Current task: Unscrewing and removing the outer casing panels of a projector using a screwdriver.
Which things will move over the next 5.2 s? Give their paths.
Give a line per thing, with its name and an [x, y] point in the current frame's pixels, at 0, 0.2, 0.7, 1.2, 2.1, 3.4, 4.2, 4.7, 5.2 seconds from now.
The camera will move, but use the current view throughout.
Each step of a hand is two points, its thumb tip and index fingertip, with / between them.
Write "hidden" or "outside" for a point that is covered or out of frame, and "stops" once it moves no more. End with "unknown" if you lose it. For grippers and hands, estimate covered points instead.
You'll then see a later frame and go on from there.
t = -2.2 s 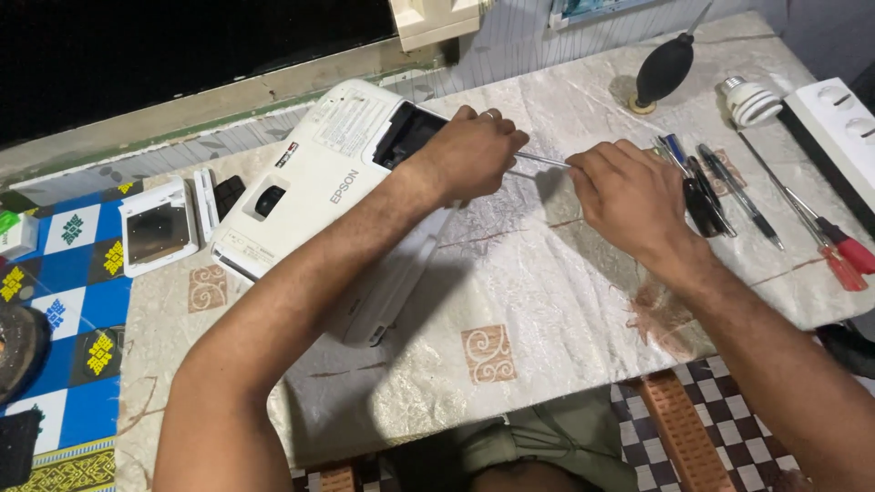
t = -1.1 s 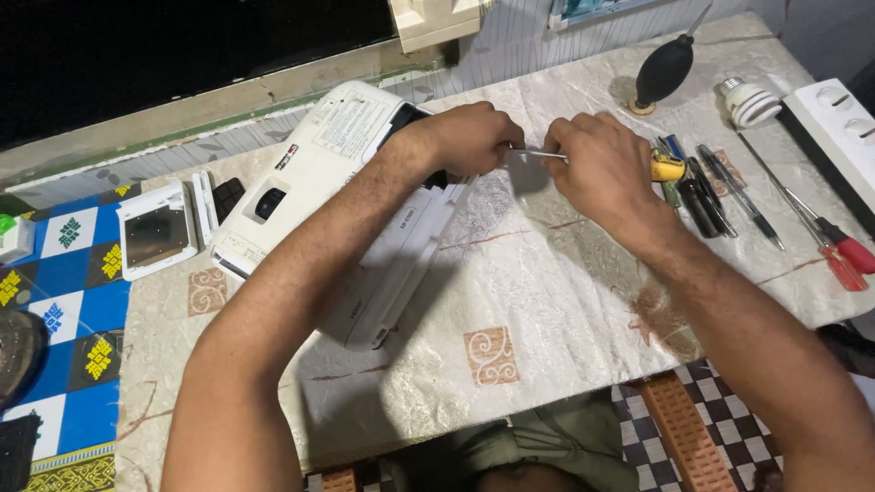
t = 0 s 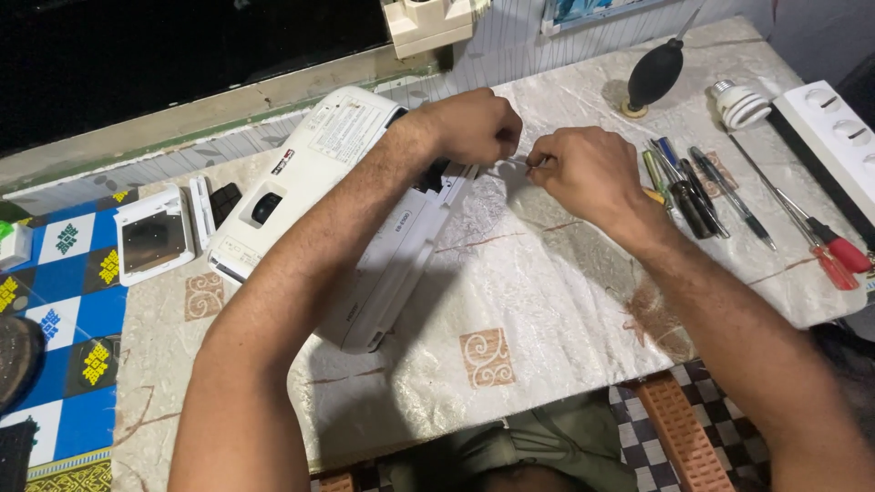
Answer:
yellow-handled screwdriver: [577, 176] [582, 174] [591, 176] [521, 175] [541, 198] [523, 259] [525, 248] [537, 260] [535, 258]
white Epson projector: [339, 213] [343, 212] [342, 212] [358, 209] stops
left hand: [502, 148]/[502, 158] [484, 139]/[502, 155] [481, 139]/[502, 150] [303, 173]/[295, 173] [228, 327]/[226, 313] [341, 212]/[343, 197] [430, 218]/[442, 191] [386, 160]/[378, 140] [317, 137]/[291, 129]
right hand: [532, 173]/[530, 166] [542, 170]/[546, 166] [551, 170]/[554, 167] [503, 177]/[506, 167] [524, 196]/[525, 191] [522, 265]/[502, 247] [523, 251]/[495, 247] [514, 249]/[485, 231] [520, 251]/[487, 252]

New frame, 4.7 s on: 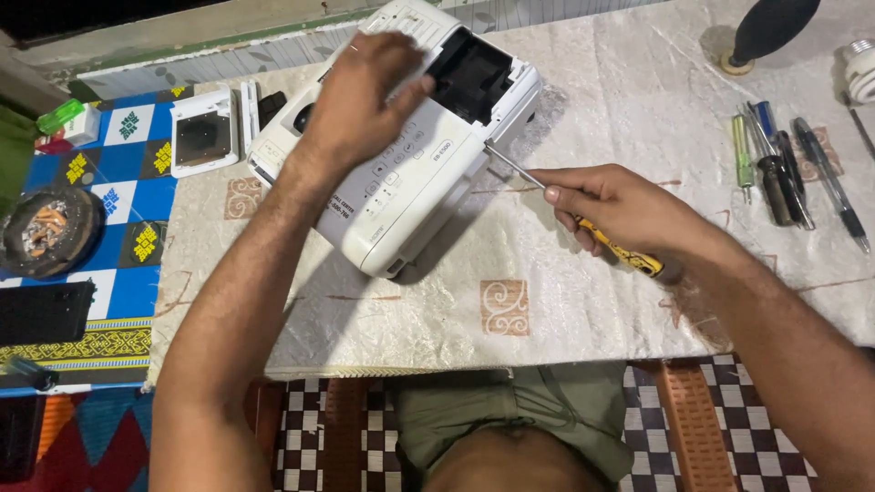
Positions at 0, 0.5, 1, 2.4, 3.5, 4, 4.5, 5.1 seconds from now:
left hand: [431, 79]/[427, 57] [365, 47]/[340, 38] [366, 45]/[344, 36] [514, 168]/[507, 163] [500, 160]/[503, 149] [486, 144]/[510, 133] [469, 140]/[505, 125] [500, 156]/[509, 142]
right hand: [551, 199]/[524, 176] [557, 201]/[522, 198] [554, 199]/[529, 174] [542, 198]/[543, 204] stops

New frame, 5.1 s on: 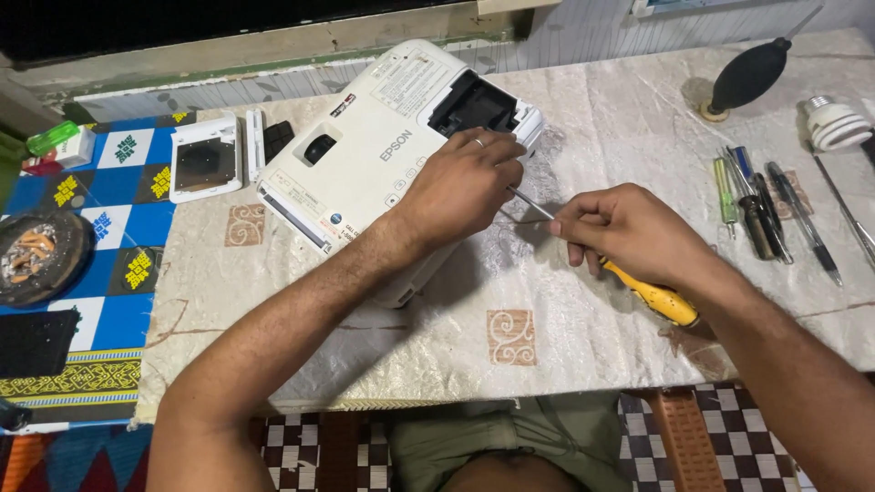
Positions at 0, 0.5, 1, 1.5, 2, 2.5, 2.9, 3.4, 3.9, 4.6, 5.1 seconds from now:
yellow-handled screwdriver: [593, 250] [575, 245] [557, 246] [525, 307] [502, 338] [497, 343] [498, 352] stops
left hand: [507, 192]/[516, 179] [311, 119]/[292, 118] [266, 207]/[268, 200] [294, 243]/[293, 234] [422, 287]/[379, 221] [428, 277]/[381, 224] [424, 275]/[382, 225] [436, 282]/[399, 231] stops
right hand: [557, 229]/[549, 242] [538, 224]/[538, 239] [528, 229]/[524, 240] [508, 284]/[500, 302] [486, 324]/[461, 316] [478, 330]/[449, 320] [466, 334]/[436, 326] [465, 337]/[448, 312] [468, 332]/[447, 311] stops

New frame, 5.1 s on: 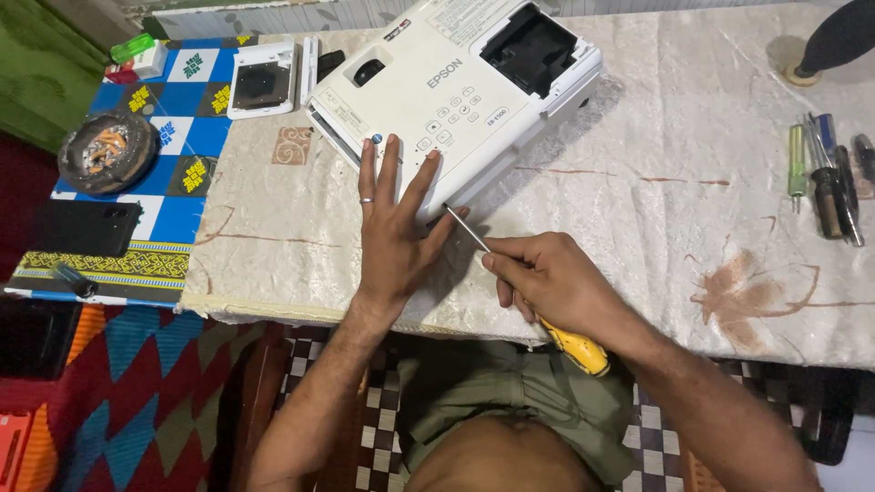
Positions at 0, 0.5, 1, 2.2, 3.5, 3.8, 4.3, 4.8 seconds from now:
left hand: [463, 209]/[438, 151] [463, 207]/[438, 153] [460, 204]/[436, 152] [450, 213]/[452, 160] [337, 77]/[333, 66] stops
right hand: [492, 261]/[473, 244] [492, 258]/[467, 240] [488, 259]/[464, 244] [480, 251]/[473, 234] [542, 302]/[517, 265] [537, 320]/[515, 273] [537, 304]/[517, 264] [529, 303]/[506, 262]

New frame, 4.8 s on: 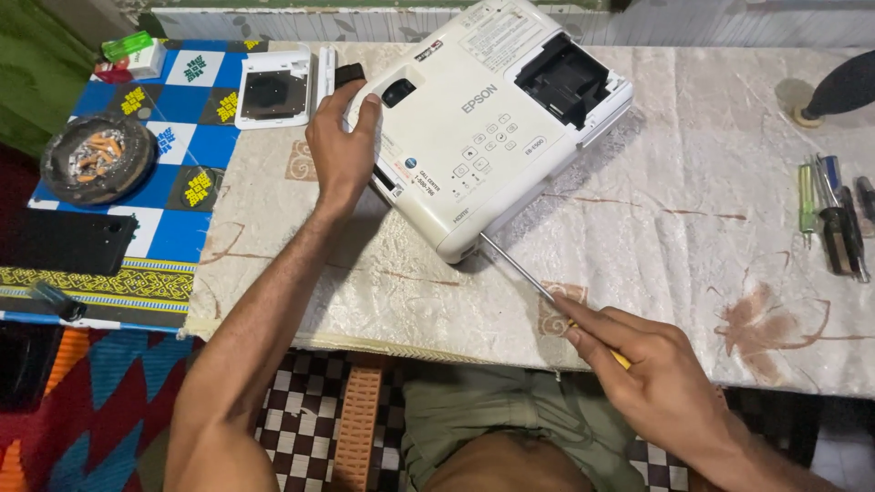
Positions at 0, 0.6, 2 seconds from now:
yellow-handled screwdriver: [570, 318] [597, 294] [634, 269]
left hand: [370, 95]/[362, 80] [376, 99]/[364, 84] [555, 243]/[557, 237]
right hand: [576, 338]/[552, 296] [599, 312]/[595, 286] [591, 258]/[594, 253]

